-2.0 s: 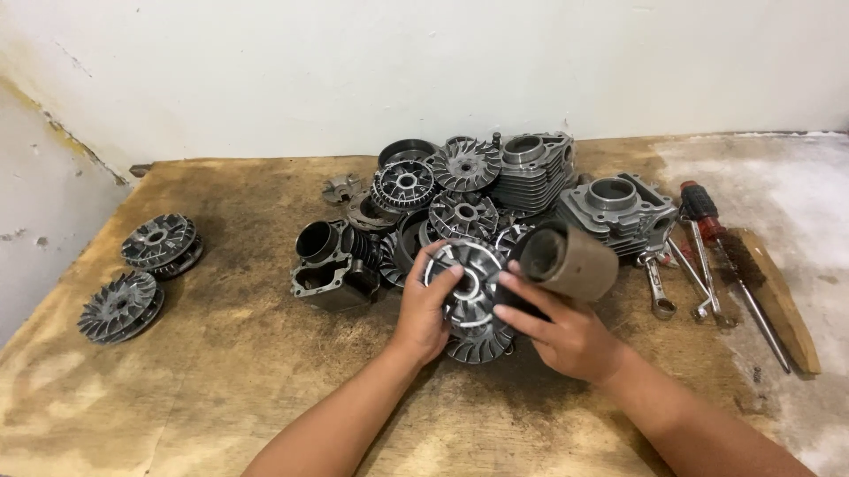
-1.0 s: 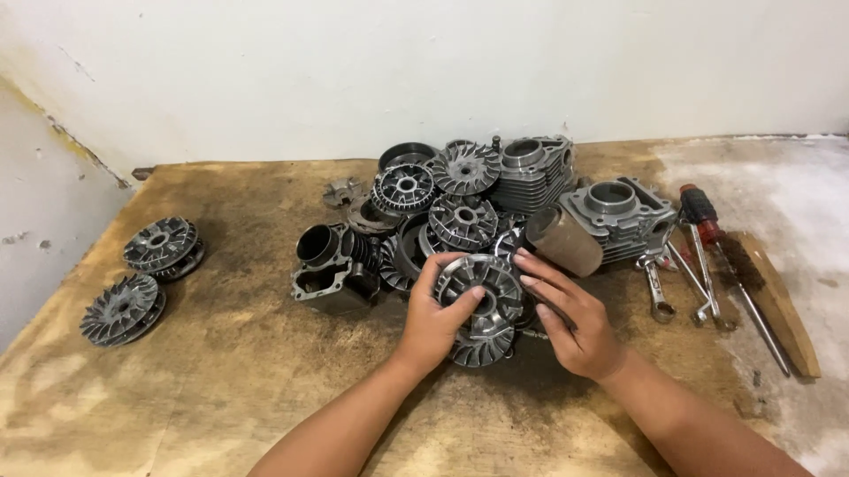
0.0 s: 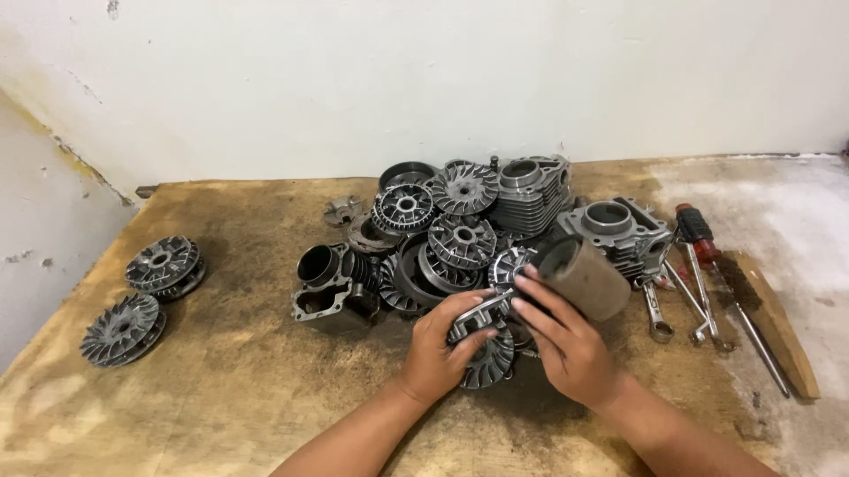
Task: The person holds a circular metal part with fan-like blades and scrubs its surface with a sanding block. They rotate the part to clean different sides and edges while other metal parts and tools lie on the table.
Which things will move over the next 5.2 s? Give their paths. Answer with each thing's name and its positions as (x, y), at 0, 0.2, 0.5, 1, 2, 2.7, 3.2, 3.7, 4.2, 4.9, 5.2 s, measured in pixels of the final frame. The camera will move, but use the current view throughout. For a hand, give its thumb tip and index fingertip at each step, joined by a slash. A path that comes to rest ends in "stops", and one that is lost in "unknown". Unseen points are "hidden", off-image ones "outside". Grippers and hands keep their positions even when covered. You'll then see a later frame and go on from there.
curled roll of sandpaper: (576, 280) (565, 267) (575, 258) (575, 281) (564, 307) (558, 304) (602, 280) (575, 297) (580, 283) (589, 280) (565, 300)
left hand: (496, 335)/(480, 298) (496, 335)/(481, 297) (496, 336)/(489, 296) (498, 342)/(490, 304) (481, 335)/(494, 301) (499, 334)/(497, 307) (496, 339)/(490, 309) (496, 333)/(489, 297) (481, 332)/(473, 307) (479, 337)/(482, 304) (480, 338)/(482, 307)
right hand: (523, 323)/(509, 300) (515, 341)/(502, 316) (522, 322)/(507, 304) (519, 332)/(503, 309) (508, 352)/(481, 336) (508, 345)/(477, 336) (537, 315)/(524, 293) (518, 340)/(497, 321) (524, 321)/(499, 311) (527, 324)/(508, 306) (509, 335)/(487, 334)

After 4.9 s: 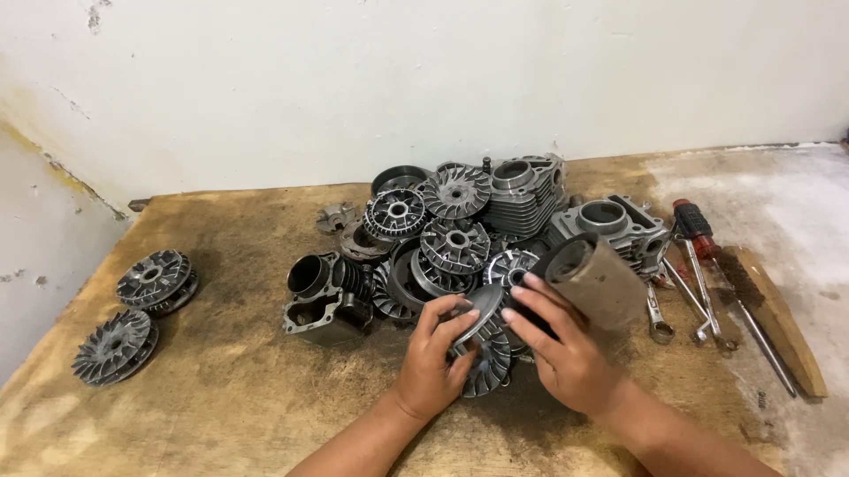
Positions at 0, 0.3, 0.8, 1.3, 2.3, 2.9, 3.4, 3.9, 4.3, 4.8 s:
curled roll of sandpaper: (585, 285) (561, 306) (584, 285) (575, 286) (571, 297) (559, 310) (579, 290) (587, 279) (596, 271) (584, 280)
left hand: (474, 346)/(476, 313) (476, 347)/(476, 316) (475, 346)/(476, 316) (468, 354)/(476, 317) (475, 345)/(473, 320) (475, 345)/(474, 318) (471, 342)/(473, 321) (476, 345)/(475, 322) (484, 342)/(466, 316) (467, 328)/(453, 293)
right hand: (523, 331)/(503, 314) (505, 343)/(482, 344) (521, 325)/(498, 308) (517, 345)/(491, 328) (506, 355)/(489, 330) (497, 366)/(479, 353) (511, 328)/(497, 312) (522, 328)/(512, 301) (529, 315)/(517, 290) (524, 332)/(508, 308)

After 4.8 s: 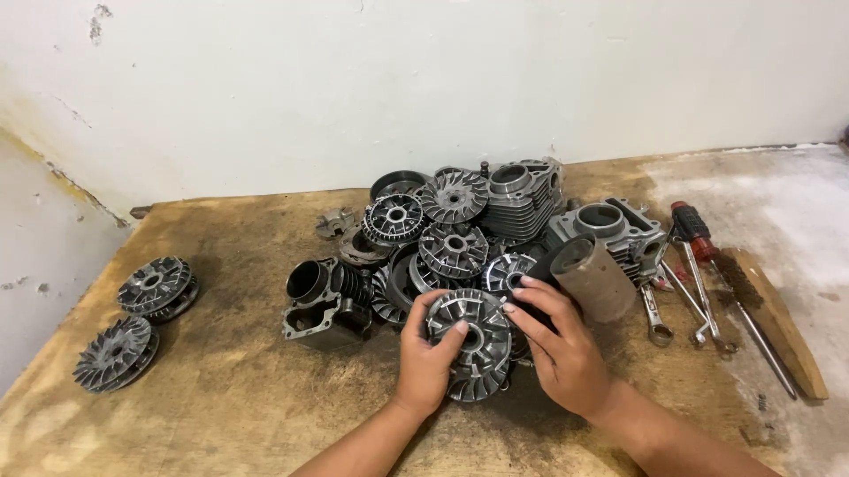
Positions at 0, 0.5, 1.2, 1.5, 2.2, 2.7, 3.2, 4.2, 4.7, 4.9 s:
round finned metal pulley: (468, 331) (469, 331) (463, 326) (463, 324) (463, 315) (451, 297) (453, 304) (461, 302) (461, 307) (463, 309)
curled roll of sandpaper: (580, 280) (568, 279) (561, 292) (563, 294) (568, 284) (553, 292) (576, 283) (554, 296) (549, 309) (568, 281)
left hand: (465, 329)/(451, 295) (463, 325)/(453, 292) (452, 311)/(452, 290) (448, 309)/(447, 291) (445, 302)/(436, 287) (440, 305)/(414, 289) (435, 300)/(429, 288) (448, 303)/(438, 282) stops
right hand: (521, 332)/(505, 308) (515, 335)/(497, 314) (510, 351)/(487, 344) (514, 339)/(484, 337) (517, 325)/(490, 317) (506, 336)/(475, 334) (525, 334)/(495, 319) (516, 359)/(483, 350) (508, 359)/(481, 361) (519, 327)/(494, 317)

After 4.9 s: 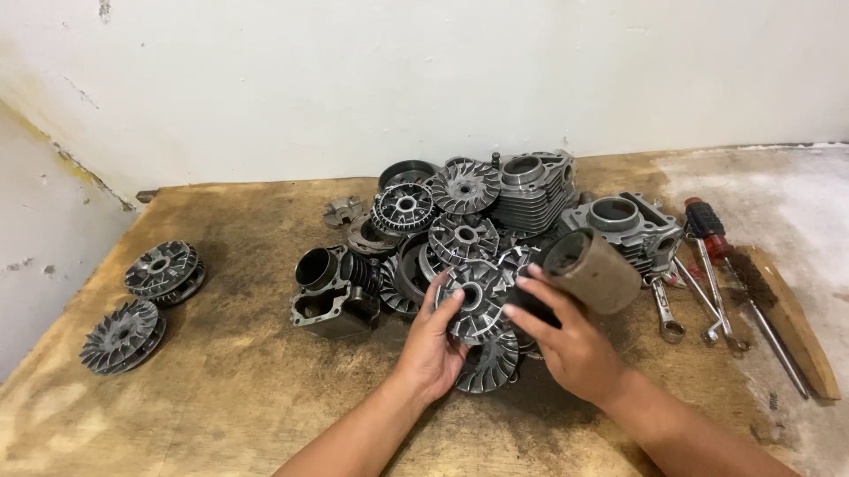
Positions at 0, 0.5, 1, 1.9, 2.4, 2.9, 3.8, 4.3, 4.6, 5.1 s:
round finned metal pulley: (472, 301) (474, 299) (478, 302) (481, 305) (479, 312) (492, 311) stops
curled roll of sandpaper: (581, 274) (565, 300) (582, 292) (605, 284) (602, 287) (607, 256) (588, 290) (576, 287) (581, 304) (605, 295)
left hand: (461, 296)/(447, 267) (462, 298)/(446, 268) (461, 298)/(457, 272) (468, 300)/(468, 278) (467, 304)/(458, 285) (488, 328)/(484, 290) (492, 332)/(498, 296) (498, 333)/(501, 296) (502, 340)/(500, 309) (495, 346)/(500, 300)
right hand: (529, 320)/(504, 309) (516, 350)/(491, 343) (523, 324)/(495, 321) (531, 311)/(512, 309) (537, 328)/(516, 316) (546, 311)/(541, 285) (517, 338)/(495, 326) (514, 356)/(489, 335) (520, 348)/(496, 338) (528, 329)/(514, 321)

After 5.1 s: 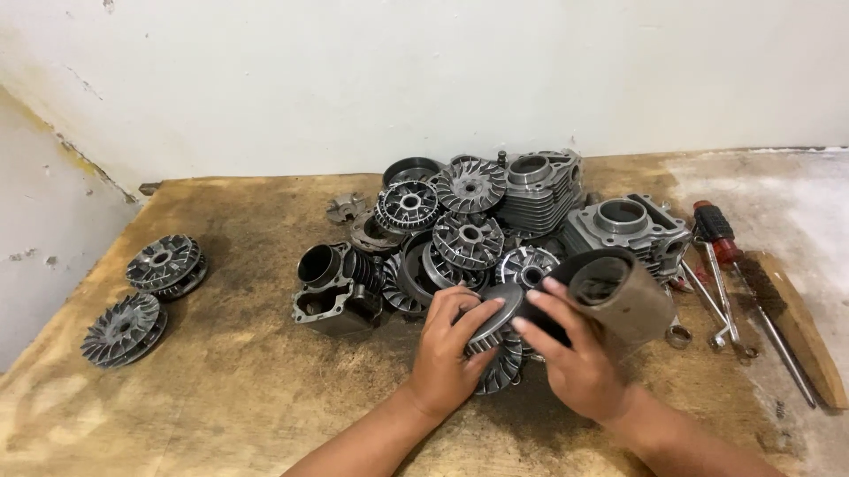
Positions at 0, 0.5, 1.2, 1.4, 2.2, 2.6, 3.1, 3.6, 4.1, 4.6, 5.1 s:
curled roll of sandpaper: (606, 298) (597, 293) (588, 320) (585, 320) (585, 329) (594, 317) (595, 314) (579, 314) (579, 333) (613, 293) (584, 321)
left hand: (494, 347)/(500, 301) (500, 340)/(493, 313) (491, 342)/(499, 304) (486, 335)/(500, 302) (493, 337)/(492, 307) (496, 341)/(498, 304) (495, 350)/(501, 306) (488, 335)/(494, 301) (482, 348)/(497, 308) (494, 347)/(490, 315) (488, 344)/(488, 315)
right hand: (528, 331)/(514, 323) (533, 340)/(510, 322) (515, 354)/(493, 344) (517, 347)/(496, 339) (515, 354)/(492, 350) (520, 343)/(499, 331) (521, 355)/(498, 341) (515, 351)/(488, 353) (518, 366)/(492, 363) (547, 337)/(527, 323) (522, 354)/(497, 358)

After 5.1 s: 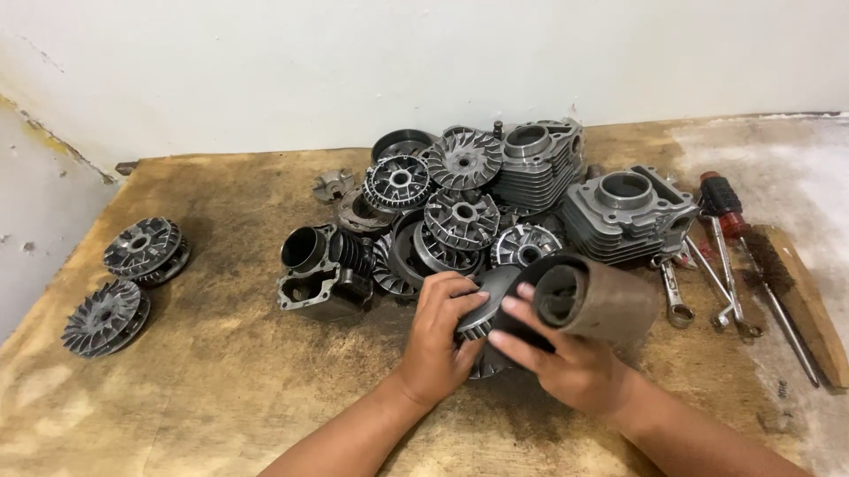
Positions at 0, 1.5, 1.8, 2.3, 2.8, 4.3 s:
curled roll of sandpaper: (584, 301) (624, 253) (618, 250) (622, 248) (589, 243) (617, 265)
right hand: (519, 336)/(493, 341) (546, 302)/(532, 280) (541, 301)/(527, 282) (548, 294)/(535, 273) (537, 307)/(523, 278) (542, 307)/(525, 293)

